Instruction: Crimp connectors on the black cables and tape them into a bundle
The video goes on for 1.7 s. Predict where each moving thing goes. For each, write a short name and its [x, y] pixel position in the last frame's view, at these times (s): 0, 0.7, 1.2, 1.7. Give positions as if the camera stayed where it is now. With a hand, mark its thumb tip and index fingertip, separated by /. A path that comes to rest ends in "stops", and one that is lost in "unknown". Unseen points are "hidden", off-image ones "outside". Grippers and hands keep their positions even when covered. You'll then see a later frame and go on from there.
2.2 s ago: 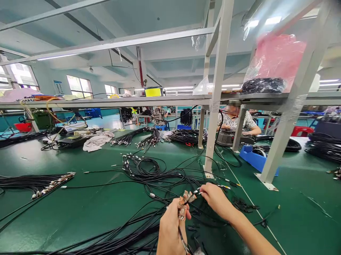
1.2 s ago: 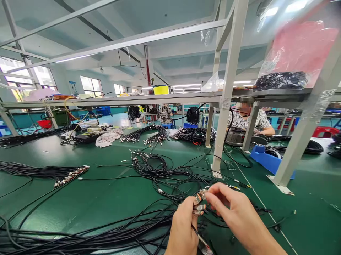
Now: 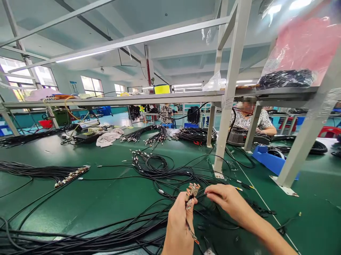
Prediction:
small bunch of black cables with metal connectors: [190, 198] [183, 192] [199, 203] [204, 208]
left hand: [192, 199]/[197, 202] [185, 195]/[189, 199] [197, 202]/[202, 208] [198, 207]/[203, 207]
right hand: [205, 193]/[201, 196] [200, 192]/[201, 188] [207, 212]/[205, 216] [210, 210]/[214, 217]

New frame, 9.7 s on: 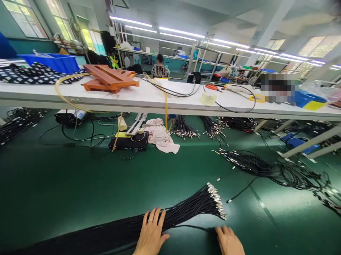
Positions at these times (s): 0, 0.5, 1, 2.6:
thick bundle of black cables: [133, 231] [158, 219] [166, 217] [176, 214]
left hand: [162, 234]/[166, 211] [201, 215]/[195, 192] [200, 210]/[205, 203] [212, 207]/[217, 208]

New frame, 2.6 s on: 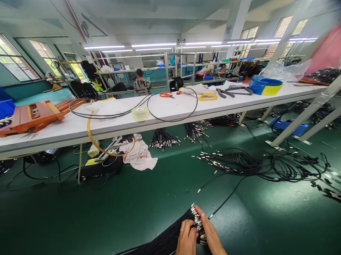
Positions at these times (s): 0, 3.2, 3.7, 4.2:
thick bundle of black cables: [168, 241] outside stops
roll of clear tape: [140, 114] hidden hidden outside
left hand: [191, 232]/[198, 233] outside outside outside

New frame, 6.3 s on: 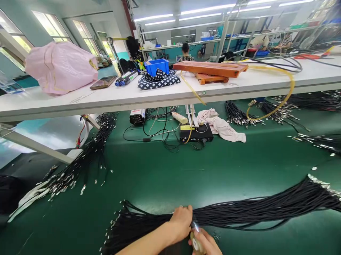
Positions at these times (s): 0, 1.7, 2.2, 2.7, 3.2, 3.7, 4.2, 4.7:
thick bundle of black cables: [218, 215] [217, 218] [229, 234] [232, 235] [232, 231] [223, 235] [220, 241] [229, 242]
roll of clear tape: [198, 243] hidden hidden [195, 215] [199, 223] [197, 223] stops
left hand: [194, 228]/[192, 216] [200, 238]/[189, 224] [197, 249]/[195, 237] [193, 236]/[197, 235] [203, 254]/[197, 241] [200, 238]/[187, 242] outside/[196, 234] [196, 251]/[196, 235]

